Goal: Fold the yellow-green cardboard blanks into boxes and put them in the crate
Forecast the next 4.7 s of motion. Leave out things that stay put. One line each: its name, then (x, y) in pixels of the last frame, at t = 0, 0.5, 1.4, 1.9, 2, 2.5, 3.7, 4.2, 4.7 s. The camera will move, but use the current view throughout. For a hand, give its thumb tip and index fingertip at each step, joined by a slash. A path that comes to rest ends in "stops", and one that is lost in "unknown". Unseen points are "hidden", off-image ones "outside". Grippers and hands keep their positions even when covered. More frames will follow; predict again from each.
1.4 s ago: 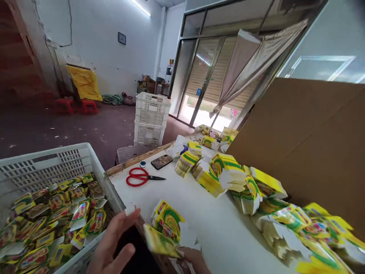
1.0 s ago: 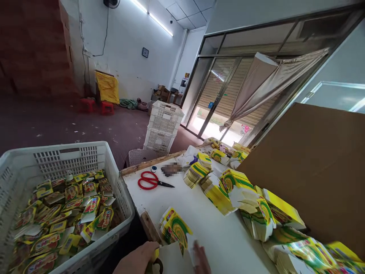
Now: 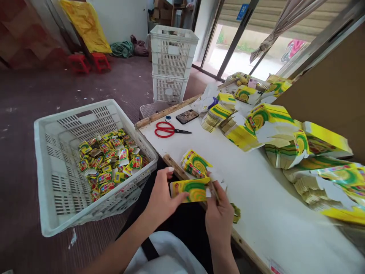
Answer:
yellow-green cardboard box blank: (200, 167) (200, 167) (198, 165) (173, 185) (167, 183) (190, 179) (197, 199) (185, 201) (182, 191)
left hand: (186, 193)/(175, 173) (184, 178)/(174, 169) (162, 170)/(158, 164) (174, 182)/(178, 181) (174, 181)/(177, 179) (178, 179)/(178, 172) (192, 215)/(195, 183) (190, 202)/(194, 177) (180, 183)/(173, 173)
right hand: (207, 191)/(208, 175) (199, 199)/(189, 188) (206, 180)/(207, 167) (180, 206)/(190, 181) (172, 213)/(181, 188) (204, 194)/(198, 188) (197, 194)/(202, 175) (188, 202)/(184, 184) (198, 201)/(190, 186)

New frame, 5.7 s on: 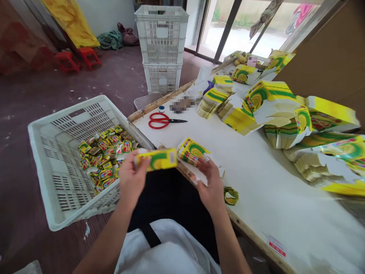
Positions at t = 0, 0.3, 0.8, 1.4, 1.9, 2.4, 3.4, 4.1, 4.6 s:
yellow-green cardboard box blank: (197, 153) (194, 154) (164, 171) (167, 179) (175, 177) (169, 182) (188, 187) (179, 177) (179, 176)
left hand: (151, 158)/(146, 154) (136, 155)/(127, 150) (154, 169)/(171, 161) (180, 185)/(171, 167) (174, 170)/(175, 164) (178, 190)/(162, 151) (184, 199)/(191, 175) (176, 171)/(167, 161) (176, 170)/(168, 161)
right hand: (194, 175)/(204, 157) (203, 165)/(203, 154) (178, 187)/(185, 164) (183, 184)/(179, 183) (178, 187)/(180, 174) (194, 185)/(178, 185) (181, 190)/(186, 165) (193, 186)/(185, 171) (194, 187)/(184, 175)

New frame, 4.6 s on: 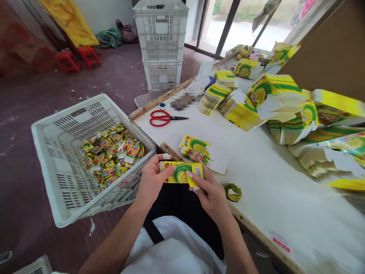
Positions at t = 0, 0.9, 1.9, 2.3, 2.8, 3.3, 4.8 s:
yellow-green cardboard box blank: (201, 151) (198, 150) (187, 152) (168, 173) (185, 164) (189, 184) (179, 175)
left hand: (178, 167)/(170, 158) (126, 149)/(113, 145) (174, 172)/(175, 159) (162, 170)/(168, 163) (160, 169)/(158, 146) (185, 194)/(190, 168) (172, 167)/(167, 159)
right hand: (196, 183)/(186, 172) (206, 159)/(210, 144) (194, 168)/(205, 153) (167, 188)/(175, 175) (203, 174)/(191, 177) (194, 175)/(187, 159) (195, 188)/(183, 177)

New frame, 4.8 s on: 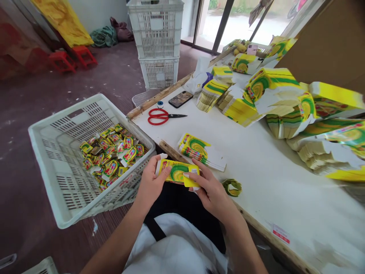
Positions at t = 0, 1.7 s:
right hand: (195, 185)/(183, 175) (205, 158)/(206, 143)

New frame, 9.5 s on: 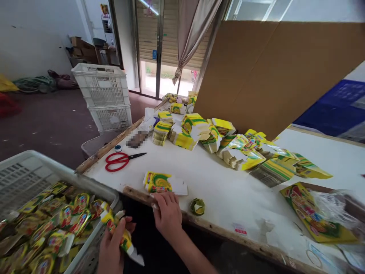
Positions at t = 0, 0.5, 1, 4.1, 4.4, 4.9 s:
yellow-green cardboard box blank: (119, 231) (125, 224) (130, 217) (150, 214) (164, 223) (160, 224)
right hand: (157, 207)/(151, 197) (194, 186)/(201, 172) (151, 242)/(141, 222) (172, 212)/(173, 190) (166, 209)/(160, 203) (162, 212)/(154, 205)

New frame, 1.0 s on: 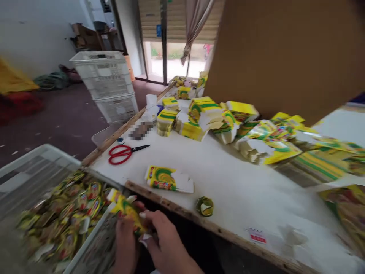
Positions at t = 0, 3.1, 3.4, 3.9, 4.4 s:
yellow-green cardboard box blank: (129, 214) (151, 210) (163, 223) (159, 224) (155, 216)
left hand: (133, 211)/(137, 211) (156, 223)/(149, 201) (164, 235)/(160, 203) (161, 232)/(155, 207) (150, 229)/(145, 206)
right hand: (150, 240)/(138, 220) (172, 215)/(172, 191) (165, 211)/(159, 202) (160, 213)/(152, 205) (164, 219)/(157, 205)

